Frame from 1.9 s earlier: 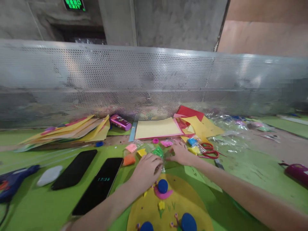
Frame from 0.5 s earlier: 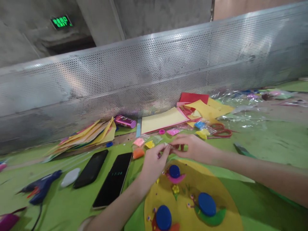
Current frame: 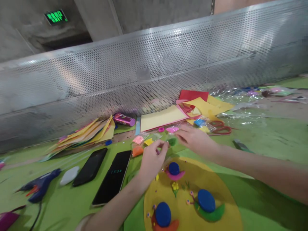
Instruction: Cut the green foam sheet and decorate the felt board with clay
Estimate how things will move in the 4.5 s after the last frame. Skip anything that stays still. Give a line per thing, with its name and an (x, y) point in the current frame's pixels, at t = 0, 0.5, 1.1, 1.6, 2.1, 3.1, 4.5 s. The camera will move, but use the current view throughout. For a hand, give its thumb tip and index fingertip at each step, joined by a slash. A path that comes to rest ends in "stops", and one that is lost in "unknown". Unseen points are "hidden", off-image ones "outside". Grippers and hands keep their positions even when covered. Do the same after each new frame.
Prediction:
bag of bright pink clay: (172, 130) (172, 130) (170, 137) (167, 136) (174, 126) stops
bag of salmon-pink clay: (138, 139) (138, 139) (138, 139) (138, 139) (136, 136) hidden (166, 148)
left hand: (170, 145)/(166, 145) (162, 144)/(159, 141) (178, 152)/(174, 147) (171, 146)/(170, 143) (142, 134)/(139, 130) (173, 140)/(172, 141) (167, 137)/(169, 139)
right hand: (174, 142)/(175, 139) (170, 129)/(170, 126) (166, 140)/(166, 134) (168, 145)/(166, 138) (173, 137)/(172, 122) (171, 144)/(166, 137) (173, 141)/(172, 141)

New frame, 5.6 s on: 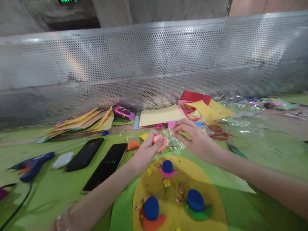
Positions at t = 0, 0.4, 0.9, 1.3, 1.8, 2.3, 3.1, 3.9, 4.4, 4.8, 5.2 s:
left hand: (164, 136)/(167, 138) (164, 135)/(167, 138) (160, 132)/(164, 135) (160, 133)/(164, 135) (160, 134)/(163, 136) (160, 134)/(163, 137) (160, 134)/(163, 138) (162, 135)/(164, 140) (161, 135)/(163, 140) (161, 136)/(163, 139) (159, 133)/(161, 136)
right hand: (171, 133)/(173, 134) (172, 127)/(171, 126) (170, 133)/(171, 133) (178, 146)/(182, 148) (186, 160)/(193, 162) (185, 160)/(189, 163) (190, 168)/(192, 173) (200, 170)/(191, 175) (202, 177)/(193, 179) (199, 175)/(190, 175) (201, 176)/(198, 180)

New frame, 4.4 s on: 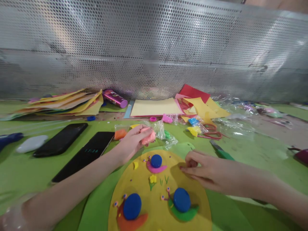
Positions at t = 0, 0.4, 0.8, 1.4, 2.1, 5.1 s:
bag of salmon-pink clay: (148, 136) (148, 136) (148, 134) (164, 149) (170, 155) hidden
left hand: (154, 127)/(156, 133) (154, 128)/(156, 132) (152, 125)/(154, 128) (173, 148)/(171, 145) (179, 158)/(176, 148) unknown
right hand: (192, 176)/(182, 176) (189, 173)/(179, 172) (191, 174)/(187, 178) (196, 149)/(191, 154) (192, 154)/(189, 162) (144, 177)/(131, 164)

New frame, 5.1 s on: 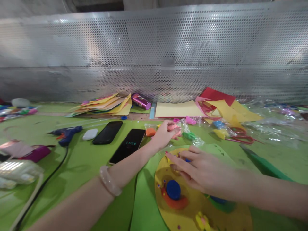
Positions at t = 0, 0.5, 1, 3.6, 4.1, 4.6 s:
bag of blue clay: (218, 124) (218, 124) hidden (193, 134) (194, 142) (194, 144)
right hand: (178, 169)/(167, 157) (181, 171)/(169, 160) (196, 134)/(192, 128) (196, 133)/(197, 130) (199, 141)/(192, 135) (199, 140)/(201, 143)

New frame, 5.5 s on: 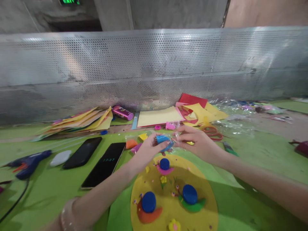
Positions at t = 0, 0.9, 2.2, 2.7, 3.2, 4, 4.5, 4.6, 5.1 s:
bag of blue clay: (164, 142) (162, 144) (157, 142) (156, 142) (156, 142) (160, 144) stops
left hand: (169, 140)/(169, 138) (168, 140)/(168, 140) (163, 136)/(163, 136) (162, 137)/(163, 137) (162, 137)/(163, 137) (167, 141)/(167, 141) (170, 144)/(169, 144) (170, 144)/(170, 144) (169, 142)/(169, 143)
right hand: (173, 143)/(174, 142) (173, 142)/(176, 142) (190, 172)/(180, 167) (189, 172)/(178, 160) (200, 172)/(181, 164) (173, 141)/(175, 142) (173, 144)/(176, 147) (173, 144)/(177, 147) (176, 140)/(179, 142)

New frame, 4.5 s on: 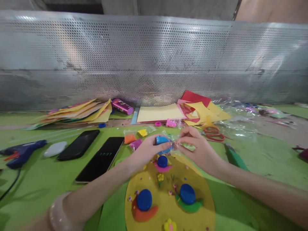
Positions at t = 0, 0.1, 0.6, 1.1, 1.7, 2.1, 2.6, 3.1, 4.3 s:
bag of blue clay: (164, 143) (163, 143) (162, 142) (160, 140) (158, 139) (158, 139) (157, 139) (159, 139) (160, 139)
left hand: (171, 142)/(170, 142) (171, 142)/(171, 142) (170, 139)/(170, 140) (166, 135)/(166, 137) (164, 133)/(165, 134) unknown
right hand: (174, 142)/(178, 146) (175, 143)/(178, 146) (179, 139)/(181, 141) (185, 142)/(183, 145) (180, 152)/(177, 153) (182, 153)/(177, 153) (212, 186)/(197, 178) (199, 223)/(176, 217) outside

